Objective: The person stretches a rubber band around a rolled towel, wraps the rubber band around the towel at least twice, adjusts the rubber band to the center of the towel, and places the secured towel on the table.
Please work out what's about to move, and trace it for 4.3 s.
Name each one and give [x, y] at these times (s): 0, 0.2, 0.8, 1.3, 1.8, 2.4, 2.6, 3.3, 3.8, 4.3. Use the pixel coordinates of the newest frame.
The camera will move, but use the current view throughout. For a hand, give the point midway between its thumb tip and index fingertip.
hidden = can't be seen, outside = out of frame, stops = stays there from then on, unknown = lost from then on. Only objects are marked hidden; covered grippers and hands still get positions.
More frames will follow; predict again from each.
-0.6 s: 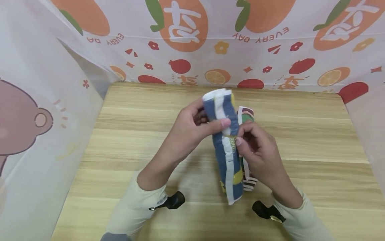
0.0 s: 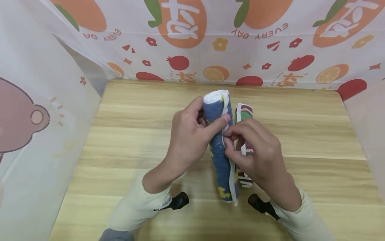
rolled blue towel with yellow pattern: [221, 146] [219, 143] [225, 147] [217, 140] [214, 145] [208, 149] [207, 146] [216, 144] [212, 140] [209, 138]
thin yellowish rubber band: [221, 136] [221, 139] [224, 137] [220, 131] [215, 137] [211, 140] [209, 139] [216, 140] [213, 143] [211, 143]
left hand: [213, 112] [214, 110] [208, 103] [214, 112] [212, 116] [209, 117] [205, 114] [207, 112] [205, 110] [199, 106]
right hand: [217, 136] [217, 143] [222, 143] [224, 128] [212, 135] [211, 139] [210, 142] [210, 143] [210, 143] [212, 140]

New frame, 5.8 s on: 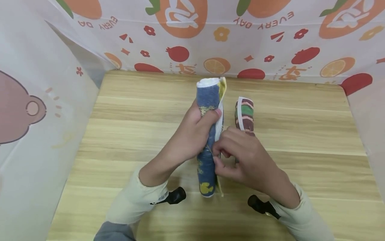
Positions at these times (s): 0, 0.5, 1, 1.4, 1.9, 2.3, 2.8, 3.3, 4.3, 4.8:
rolled blue towel with yellow pattern: [209, 139] [225, 141] [215, 134] [209, 136] [206, 137] [215, 135] [222, 139] [215, 145] [216, 141] [214, 140]
thin yellowish rubber band: [209, 150] [225, 136] [216, 134] [210, 138] [205, 140] [218, 130] [223, 134] [214, 139] [217, 144] [214, 134]
left hand: [209, 102] [214, 106] [209, 104] [207, 109] [203, 105] [208, 107] [214, 111] [211, 115] [211, 116] [204, 110]
right hand: [207, 154] [221, 137] [213, 134] [203, 138] [204, 143] [217, 131] [222, 129] [209, 140] [215, 142] [206, 154]

